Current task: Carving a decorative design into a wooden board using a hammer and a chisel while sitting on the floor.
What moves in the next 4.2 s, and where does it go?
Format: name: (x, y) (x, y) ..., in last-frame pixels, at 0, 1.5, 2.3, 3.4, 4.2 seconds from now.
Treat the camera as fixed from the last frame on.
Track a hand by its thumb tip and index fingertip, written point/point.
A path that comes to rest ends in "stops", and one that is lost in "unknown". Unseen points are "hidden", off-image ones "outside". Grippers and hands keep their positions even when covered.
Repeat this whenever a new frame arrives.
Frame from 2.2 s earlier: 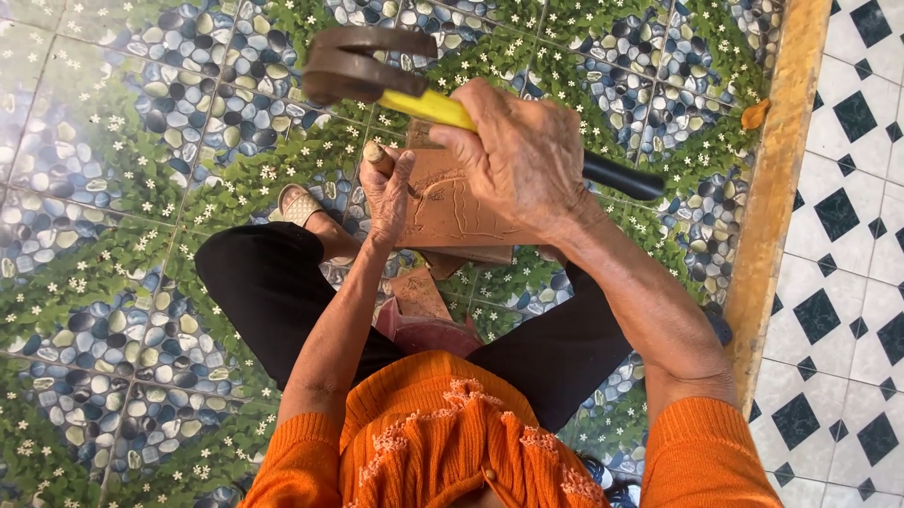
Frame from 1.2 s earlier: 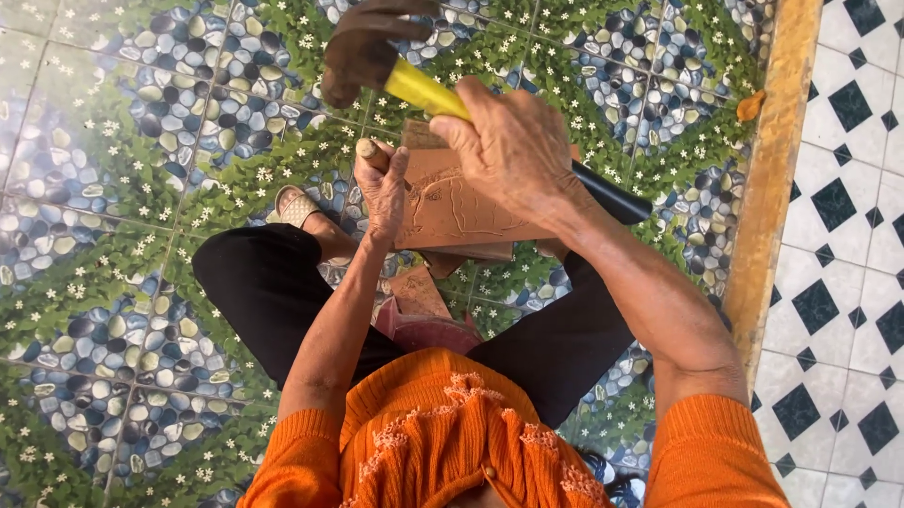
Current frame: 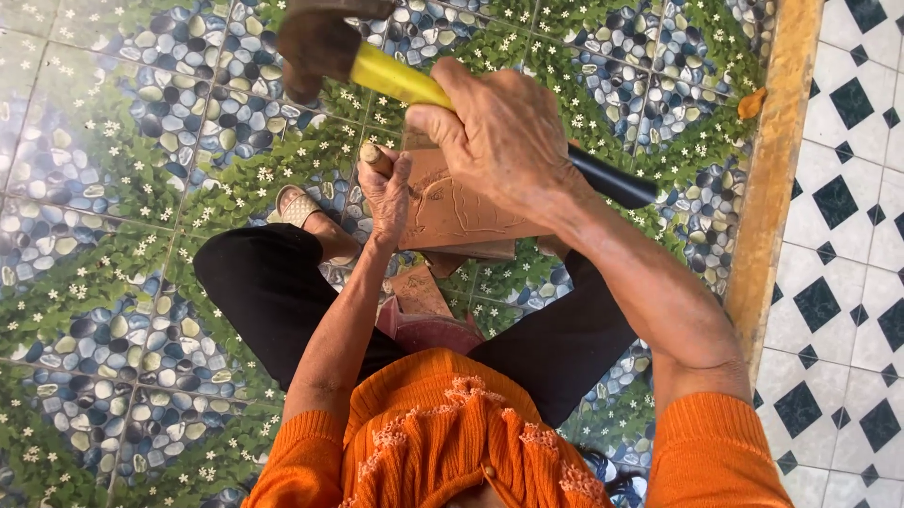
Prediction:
claw hammer with yellow and black handle: (421, 90) (429, 128) (436, 138) (450, 139) (447, 162)
wooden-handled chisel: (383, 165) (383, 170) (387, 174) (386, 173) (399, 178)
left hand: (407, 157)/(397, 167) (406, 162)/(397, 168) (410, 160)/(401, 174) (409, 173)/(405, 170) (420, 181)/(411, 182)
right hand: (411, 100)/(443, 100) (427, 137)/(450, 132) (432, 142)/(451, 149) (445, 151)/(476, 157) (442, 165)/(461, 170)

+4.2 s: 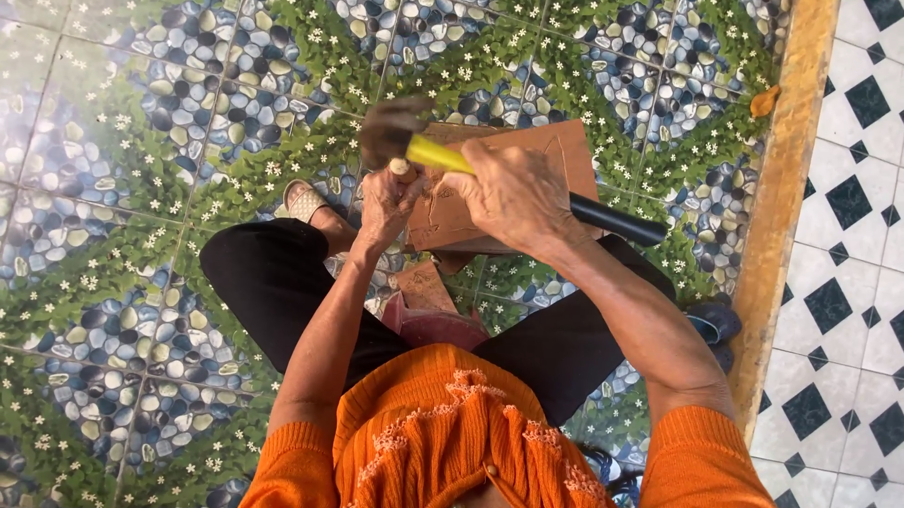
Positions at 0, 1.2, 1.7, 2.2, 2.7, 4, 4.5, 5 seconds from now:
claw hammer with yellow and black handle: (455, 161) (466, 144) (466, 128) (472, 140) (471, 143) (476, 158) (472, 159) (446, 167)
right hand: (449, 164)/(469, 168) (466, 144)/(485, 150) (462, 135)/(485, 132) (465, 153)/(486, 142) (470, 147)/(488, 151) (472, 171)/(490, 172) (471, 166)/(492, 171) (440, 169)/(454, 171)

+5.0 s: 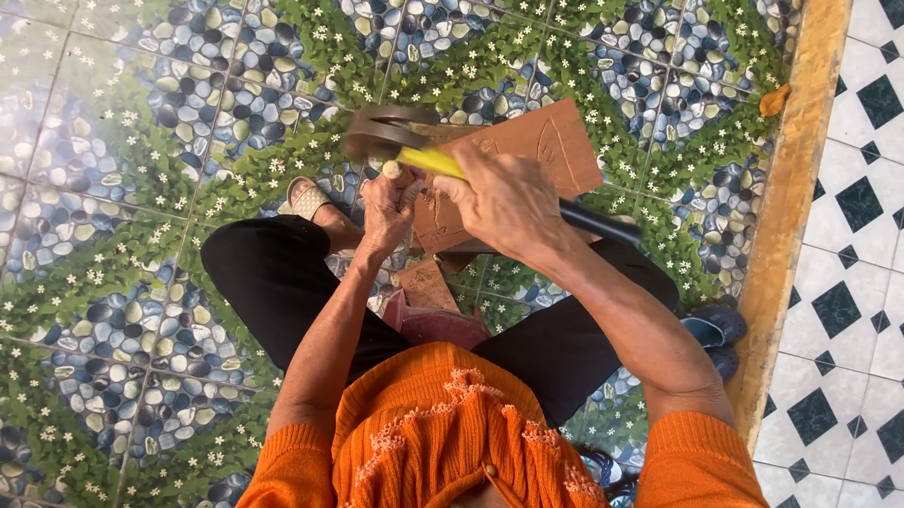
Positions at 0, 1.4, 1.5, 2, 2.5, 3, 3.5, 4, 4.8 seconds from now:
claw hammer with yellow and black handle: (449, 167) (455, 177) (449, 183) (455, 173) (479, 163) (460, 176) (475, 169) (447, 195) (470, 188)
right hand: (443, 169)/(457, 171) (454, 173)/(464, 167) (447, 186)/(464, 185) (448, 177)/(467, 179) (471, 175)/(494, 177) (451, 179)/(460, 172) (469, 182)/(490, 185) (443, 199)/(460, 200) (460, 197)/(475, 193)

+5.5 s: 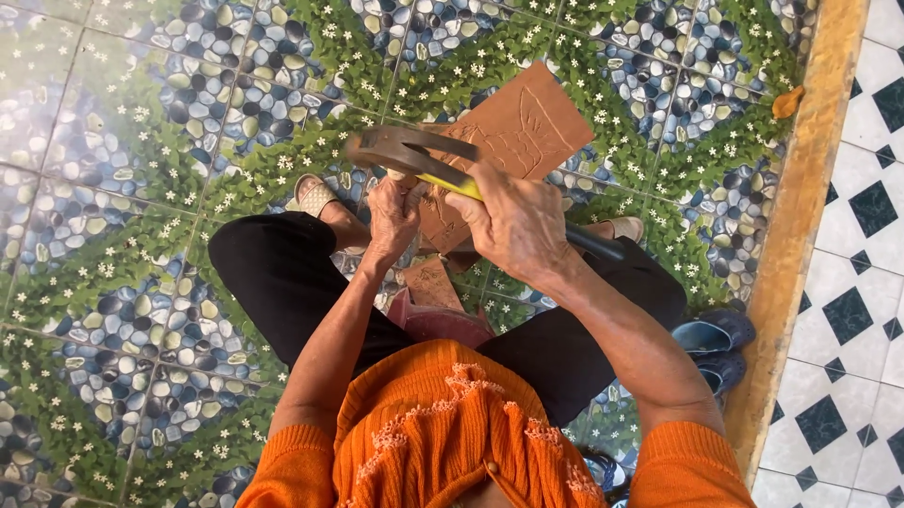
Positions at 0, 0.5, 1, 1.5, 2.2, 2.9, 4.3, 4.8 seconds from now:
claw hammer with yellow and black handle: (460, 185) (459, 191) (479, 171) (463, 194) (451, 200) (485, 187) (435, 326) (417, 342)
wooden-handled chisel: (403, 183) (403, 190) (388, 182) (389, 187) (393, 193) (392, 183) (397, 243) (401, 247)
left hand: (425, 184)/(414, 194) (423, 187)/(414, 196) (405, 182)/(400, 187) (409, 186)/(401, 194) (409, 185)/(398, 196) (412, 183)/(402, 190) (422, 236)/(408, 226) (422, 235)/(409, 226)
right hand: (454, 192)/(476, 190) (448, 199)/(471, 195) (470, 182)/(491, 178) (454, 196)/(470, 196) (448, 210)/(471, 204) (481, 196)/(497, 205) (434, 328)/(440, 318) (421, 345)/(430, 337)

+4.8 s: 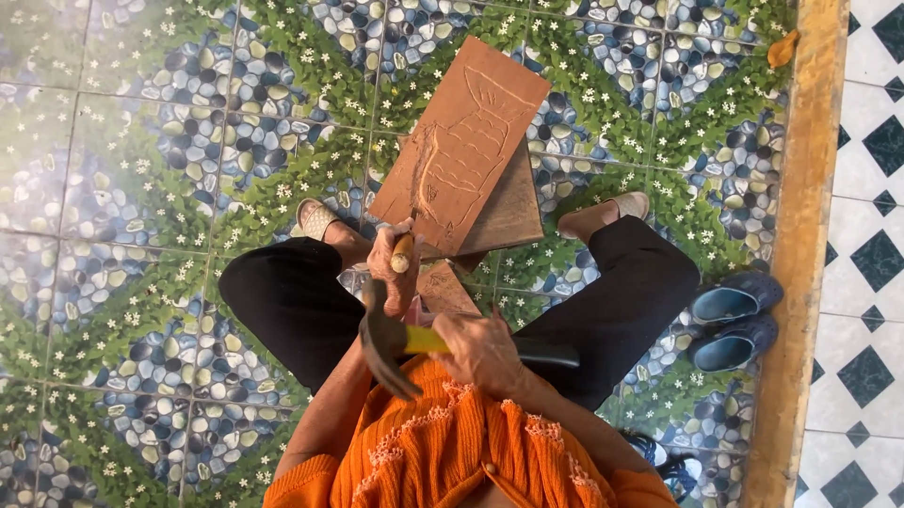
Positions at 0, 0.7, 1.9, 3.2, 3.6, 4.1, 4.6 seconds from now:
claw hammer with yellow and black handle: (432, 340) (433, 322) (430, 319) (425, 299) (423, 298) (515, 286) (645, 296)
wooden-handled chisel: (403, 250) (401, 244) (389, 242) (386, 230) (381, 229) (355, 181) (369, 170)
wooden board with fish carving: (459, 145) (459, 145) (459, 145) (459, 145) (459, 145) (459, 145) (442, 133)
left hand: (421, 235)/(408, 228) (421, 231)/(407, 223) (409, 233)/(398, 227) (404, 225)/(401, 214) (396, 221)/(399, 214) (368, 172)/(377, 169) (379, 189)/(376, 159)
right hand: (436, 342)/(444, 334) (431, 324)/(439, 321) (428, 327)/(436, 321) (423, 308)/(432, 297) (422, 302)/(429, 295) (496, 304)/(505, 311) (643, 295)/(628, 314)

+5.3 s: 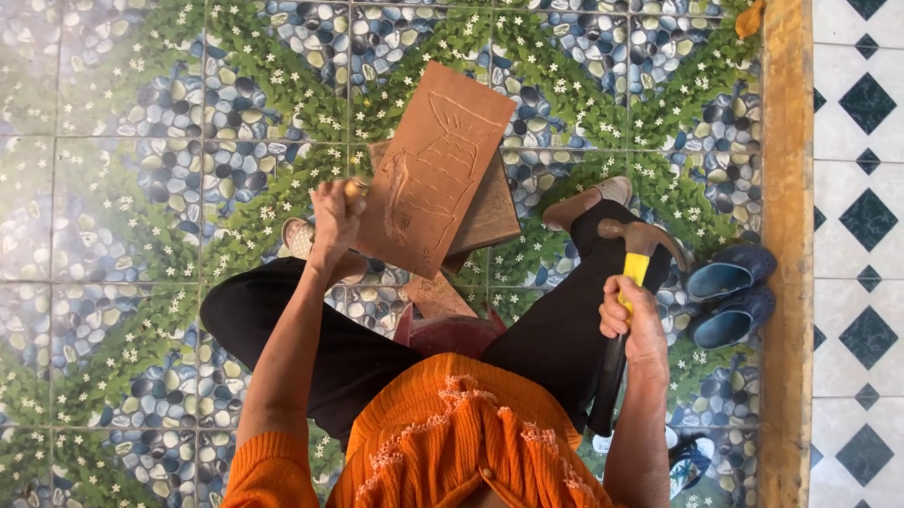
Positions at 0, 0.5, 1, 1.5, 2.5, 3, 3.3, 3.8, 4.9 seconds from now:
claw hammer with yellow and black handle: (631, 278) (618, 267) (615, 268) (536, 283) (396, 351) stops
wooden-handled chisel: (353, 192) (374, 199) (369, 227) (364, 247) (362, 264) (351, 271) (354, 269) (363, 274) (355, 271)
wooden board with fish carving: (431, 169) (399, 170) stops
left hand: (367, 208)/(355, 186) (390, 199)/(384, 193) (397, 236)/(382, 224) (387, 245)/(381, 233) (384, 264)/(377, 254) (382, 264)/(371, 255) (379, 263)/(368, 256) (385, 269)/(377, 260) (382, 264)/(375, 257)
right hand: (628, 276)/(612, 288) (613, 266)/(600, 276) (609, 268)/(596, 278) (524, 284)/(524, 297) (379, 360)/(385, 351) stops

